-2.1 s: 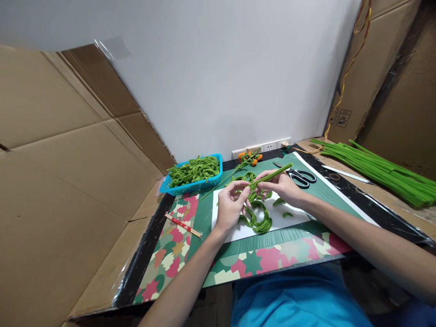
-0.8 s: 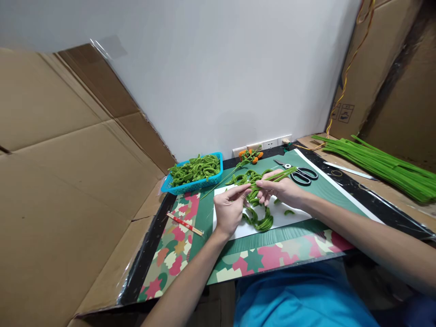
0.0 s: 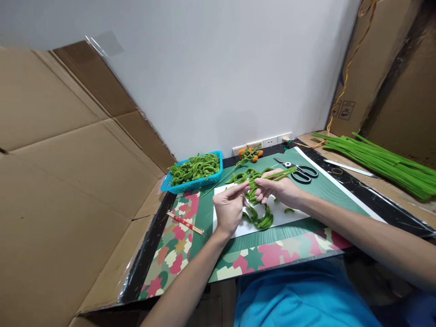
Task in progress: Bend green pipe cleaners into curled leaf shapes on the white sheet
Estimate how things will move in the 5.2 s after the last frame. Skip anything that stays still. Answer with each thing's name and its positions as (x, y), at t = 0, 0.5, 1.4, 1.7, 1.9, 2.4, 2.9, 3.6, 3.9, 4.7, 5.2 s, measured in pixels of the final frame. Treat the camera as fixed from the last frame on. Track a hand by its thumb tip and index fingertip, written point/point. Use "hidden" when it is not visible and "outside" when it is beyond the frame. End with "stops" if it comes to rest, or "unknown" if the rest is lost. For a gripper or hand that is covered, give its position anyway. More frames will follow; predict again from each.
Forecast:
green pipe cleaner leaf piece: (266, 179) (266, 179) (260, 180) (257, 180) (257, 180) (254, 183) (254, 181) (253, 180) (253, 182) (255, 188) (259, 187)
left hand: (249, 186)/(249, 183) (255, 184)/(253, 187) (251, 182)/(255, 185) (248, 180)/(250, 182) (251, 182)/(251, 183) (248, 181)/(246, 187) (248, 181)/(247, 189) (249, 182)/(247, 187) (250, 183)/(247, 188) (258, 187)/(254, 192) (262, 191)/(258, 192)
right hand: (256, 180)/(257, 188) (254, 184)/(256, 188) (255, 182)/(254, 182) (257, 180)/(256, 180) (255, 183)/(255, 182) (260, 185)/(255, 185) (261, 184)/(260, 182) (256, 180)/(258, 185) (259, 188)/(254, 189) (261, 188)/(261, 194) (263, 189)/(265, 197)

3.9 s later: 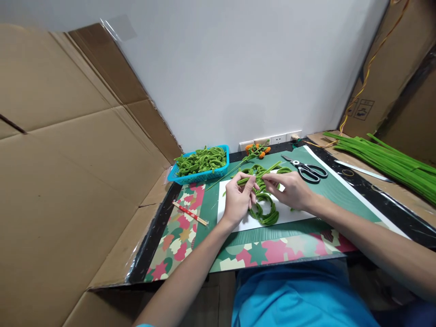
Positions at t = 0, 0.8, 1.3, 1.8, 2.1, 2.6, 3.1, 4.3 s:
green pipe cleaner leaf piece: (260, 176) (263, 182) (266, 182) (264, 178) (265, 179) (264, 178) (262, 177) (267, 183)
left hand: (258, 177)/(254, 182) (266, 182)/(261, 187) (270, 186)/(265, 187) (263, 181)/(258, 183) (263, 183)/(259, 184) (262, 183)/(260, 182) (262, 180)/(258, 181) (268, 183)/(265, 186)
right hand: (266, 183)/(260, 183) (268, 183)/(268, 190) (270, 185)/(271, 192) (267, 183)/(265, 188) (264, 184)/(262, 190) (261, 185)/(262, 190) (263, 181)/(266, 193) (271, 188)/(271, 193)

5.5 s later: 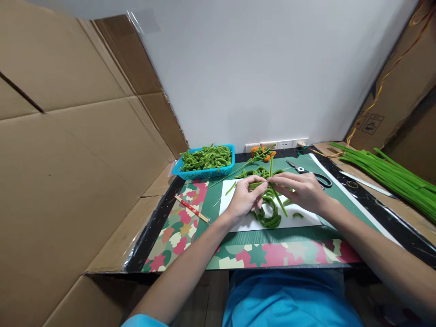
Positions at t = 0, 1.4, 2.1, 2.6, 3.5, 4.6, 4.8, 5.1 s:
green pipe cleaner leaf piece: (268, 181) (265, 183) (265, 184) (269, 176) (274, 171) (270, 179) stops
left hand: (273, 182)/(269, 185) (266, 185)/(266, 187) (264, 186)/(265, 188) (265, 178)/(266, 181) (267, 179)/(262, 181) (273, 187)/(272, 186) (275, 191)/(276, 188) (278, 193)/(282, 188)
right hand: (276, 185)/(268, 184) (277, 189)/(266, 186) (263, 183)/(270, 192) (267, 180)/(272, 183) (277, 170)/(274, 173) (268, 183)/(275, 191) (269, 183)/(274, 186) (272, 179)/(278, 185)

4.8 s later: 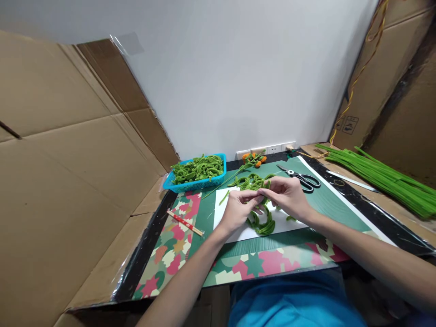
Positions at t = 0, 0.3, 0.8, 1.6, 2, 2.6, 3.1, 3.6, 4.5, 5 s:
green pipe cleaner leaf piece: (262, 187) (263, 185) (263, 184) (261, 184) (258, 184) stops
left hand: (267, 198)/(268, 195) (270, 200)/(273, 194) (264, 193)/(259, 185) (259, 189)/(256, 186) (264, 191)/(263, 191) (262, 188)/(258, 192) (262, 186)/(257, 186) (265, 189)/(259, 190) (262, 187)/(257, 193) (262, 188)/(258, 194)
right hand: (259, 191)/(265, 193) (262, 187)/(269, 192) (265, 178)/(270, 184) (266, 178)/(268, 182) (260, 189)/(262, 188) (259, 188)/(262, 190) (262, 179)/(260, 175) (261, 181)/(258, 178) (259, 185)/(256, 181) (260, 189)/(264, 188)

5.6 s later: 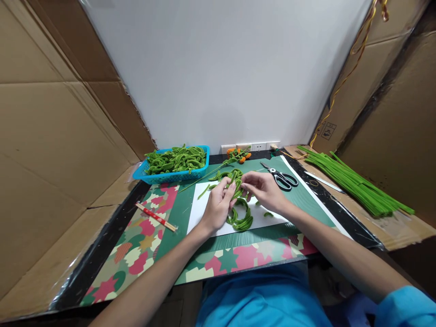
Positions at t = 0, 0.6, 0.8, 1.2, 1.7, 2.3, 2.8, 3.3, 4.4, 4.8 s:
left hand: (239, 185)/(234, 192) (239, 184)/(234, 192) (240, 185)/(234, 195) (245, 189)/(240, 197) (240, 185)/(237, 190) (242, 185)/(235, 194) (243, 187)/(232, 193) (241, 187)/(234, 192) (243, 189)/(237, 193) (246, 190)/(240, 196)
right hand: (239, 186)/(241, 187) (240, 187)/(237, 177) (239, 187)/(237, 179) (241, 182)/(242, 185) (240, 186)/(239, 180) (241, 185)/(238, 184) (243, 191)/(241, 192) (241, 190)/(241, 196) (243, 192)/(244, 199) (250, 182)/(239, 176)

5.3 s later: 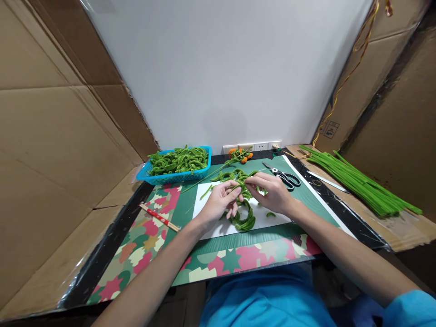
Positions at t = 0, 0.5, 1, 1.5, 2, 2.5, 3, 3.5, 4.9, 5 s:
right hand: (248, 186)/(244, 186) (248, 189)/(247, 193) (243, 187)/(250, 203) (243, 182)/(254, 202) (243, 185)/(245, 188) (245, 184)/(245, 186) (244, 185)/(243, 185) (240, 189)/(243, 189) (245, 180)/(247, 194) (242, 184)/(244, 195)

